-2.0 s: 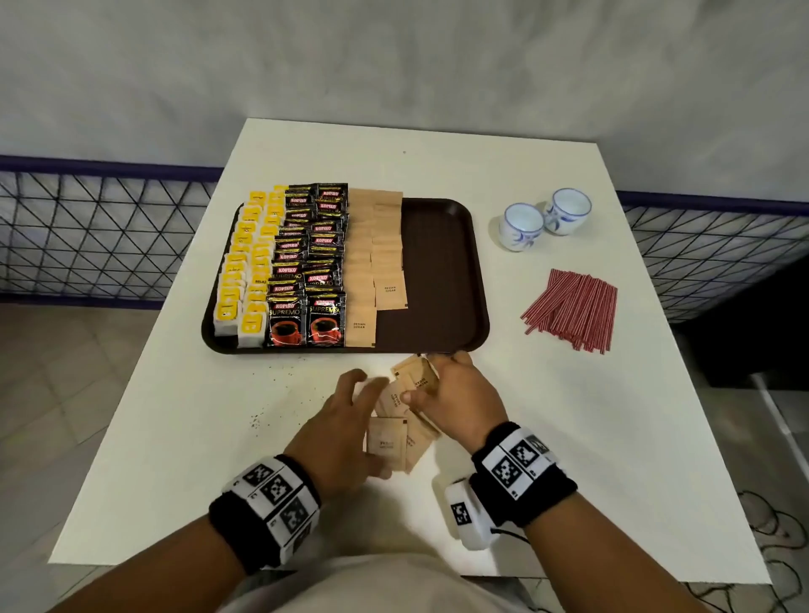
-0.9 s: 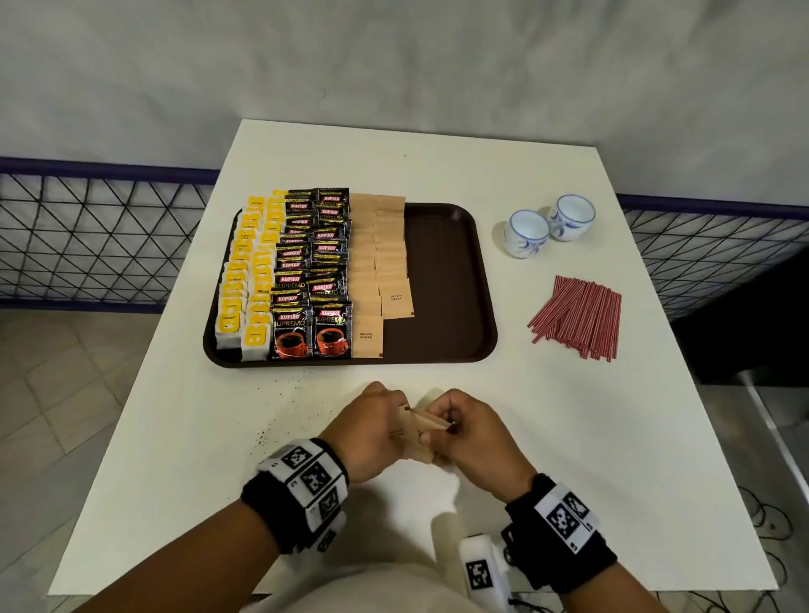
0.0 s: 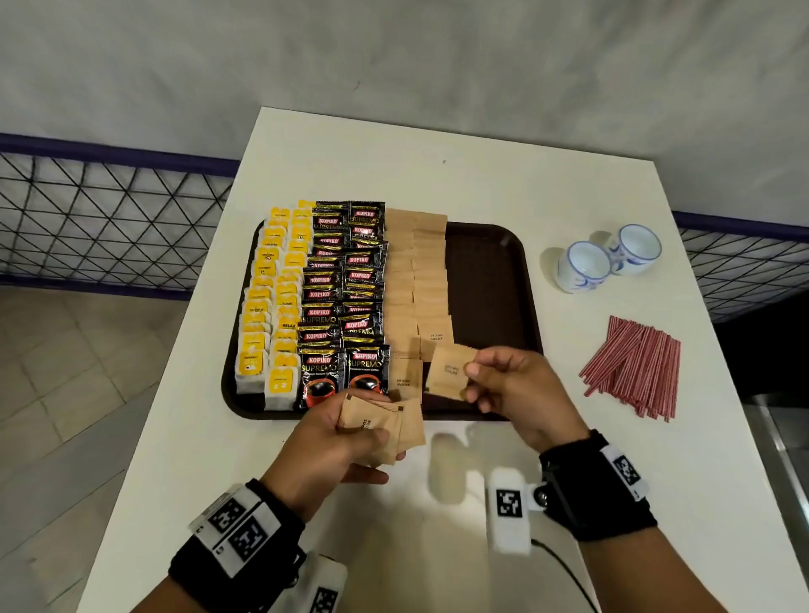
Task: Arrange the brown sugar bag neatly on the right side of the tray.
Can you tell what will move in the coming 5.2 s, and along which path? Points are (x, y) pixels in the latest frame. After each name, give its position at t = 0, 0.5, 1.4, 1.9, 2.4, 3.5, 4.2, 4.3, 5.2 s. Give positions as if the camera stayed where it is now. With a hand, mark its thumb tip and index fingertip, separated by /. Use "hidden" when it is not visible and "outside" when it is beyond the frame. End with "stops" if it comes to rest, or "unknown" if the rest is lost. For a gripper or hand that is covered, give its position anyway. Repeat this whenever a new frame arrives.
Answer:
stack of brown sugar packets: (380, 425) (378, 420) (382, 400) (380, 392) (374, 392) (372, 392) (357, 391) (353, 392) (358, 405)
brown sugar packet: (450, 370) (439, 352) (433, 345) hidden hidden hidden hidden hidden hidden
brown sugar packet: hidden hidden hidden (422, 371) (451, 346) (436, 362) (434, 365) (434, 365) hidden
brown sugar packet: hidden hidden hidden hidden hidden hidden (439, 363) (463, 352) (438, 375)
left hand: (382, 436)/(388, 405) (386, 430)/(387, 400) (382, 405)/(390, 381) (386, 394)/(387, 376) (373, 402)/(372, 377) (369, 402)/(371, 377) (362, 397)/(363, 371) (356, 401)/(359, 374) (360, 416)/(366, 387)
right hand: (465, 372)/(467, 372) (453, 344)/(454, 344) (430, 350)/(435, 350) (436, 372)/(449, 369) (472, 346)/(471, 344) (450, 346)/(456, 341) (454, 370)/(446, 357) (476, 361)/(468, 344) (448, 366)/(449, 358)

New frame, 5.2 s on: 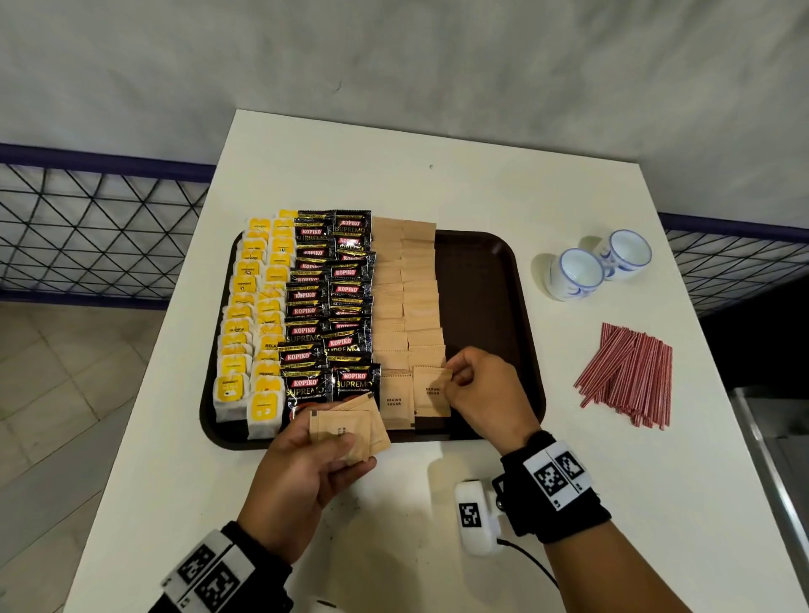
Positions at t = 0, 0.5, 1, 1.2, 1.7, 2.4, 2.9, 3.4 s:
stack of brown sugar packets: (349, 430) (350, 426) (373, 416) (366, 414) (340, 413) (404, 466) (397, 448) (437, 418)
brown sugar packet: hidden hidden hidden (404, 405) (432, 389) (424, 445) (455, 399) (437, 378)
left hand: (351, 442)/(356, 411) (348, 435)/(357, 406) (362, 418)/(379, 399) (359, 415)/(376, 396) (333, 412)/(340, 394) (396, 458)/(421, 455) (380, 443)/(417, 428) (428, 407)/(434, 397)
right hand: (442, 382)/(442, 374) (440, 372)/(441, 366) (406, 406)/(409, 396) (419, 406)/(422, 400) (450, 391)/(453, 388) (431, 431)/(418, 402) (465, 415)/(463, 388) (446, 388)/(441, 377)

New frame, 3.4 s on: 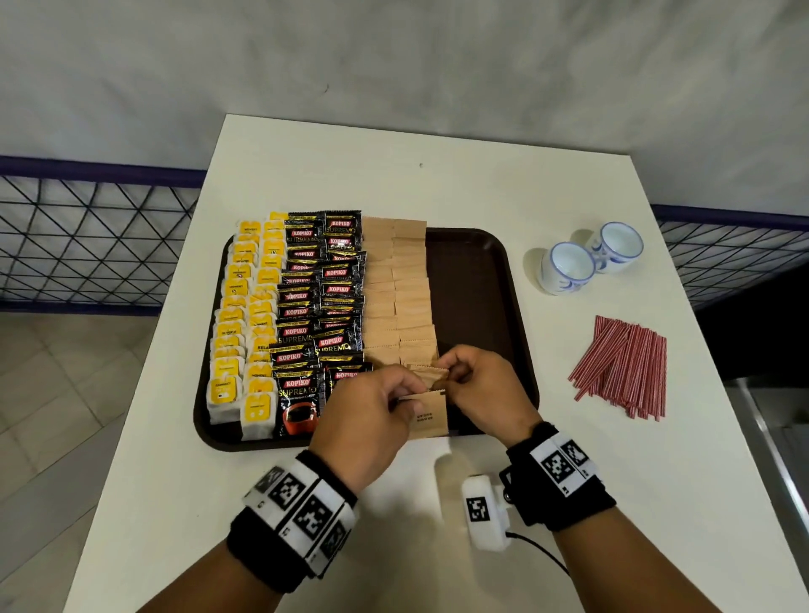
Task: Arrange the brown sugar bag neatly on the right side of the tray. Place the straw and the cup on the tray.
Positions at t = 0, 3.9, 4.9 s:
stack of brown sugar packets: (426, 415) (441, 448) (441, 448)
bunch of red straws: (623, 367) (650, 438) hidden
left hand: (419, 404)/(425, 394) (379, 365)/(389, 332) (651, 497)/(684, 454)
right hand: (439, 385)/(433, 374) (584, 424)/(593, 441) (636, 428)/(627, 410)

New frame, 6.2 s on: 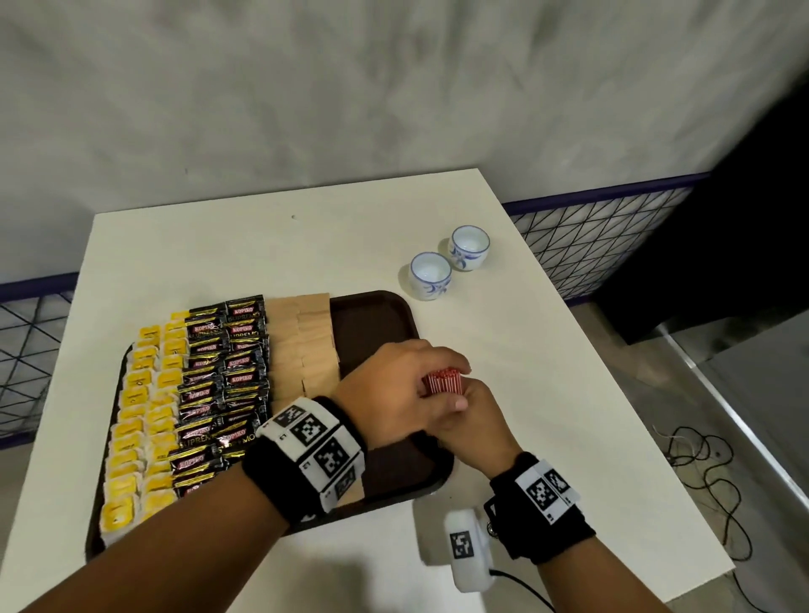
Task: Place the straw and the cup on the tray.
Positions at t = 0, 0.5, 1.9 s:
bunch of red straws: (442, 384) (391, 347) (376, 313)
left hand: (469, 401)/(473, 365) (405, 340)/(400, 335) (118, 446)/(116, 453)
right hand: (412, 406)/(416, 409) (374, 366)/(375, 363) (377, 333)/(389, 326)

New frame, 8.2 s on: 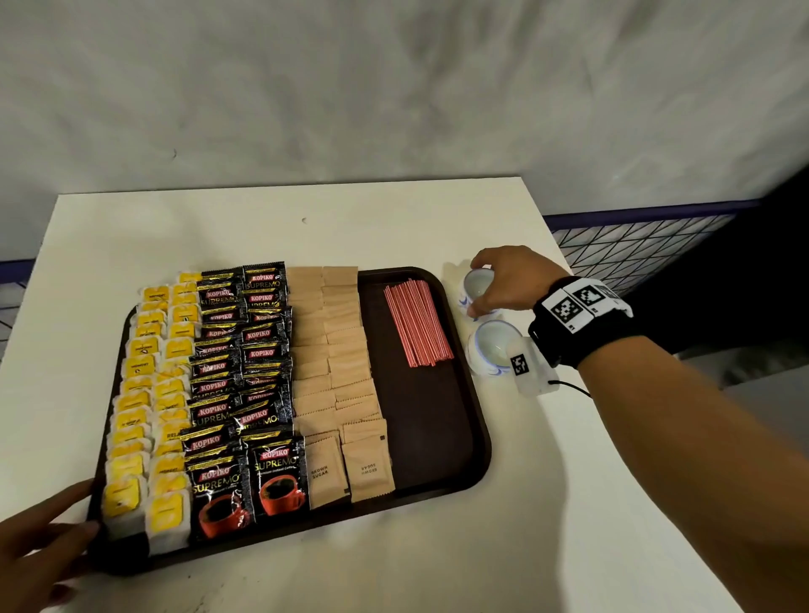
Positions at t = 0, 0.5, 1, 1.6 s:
right hand: (472, 312)/(475, 265) (467, 317)/(471, 276) (470, 312)/(485, 256) (501, 347)/(502, 301)

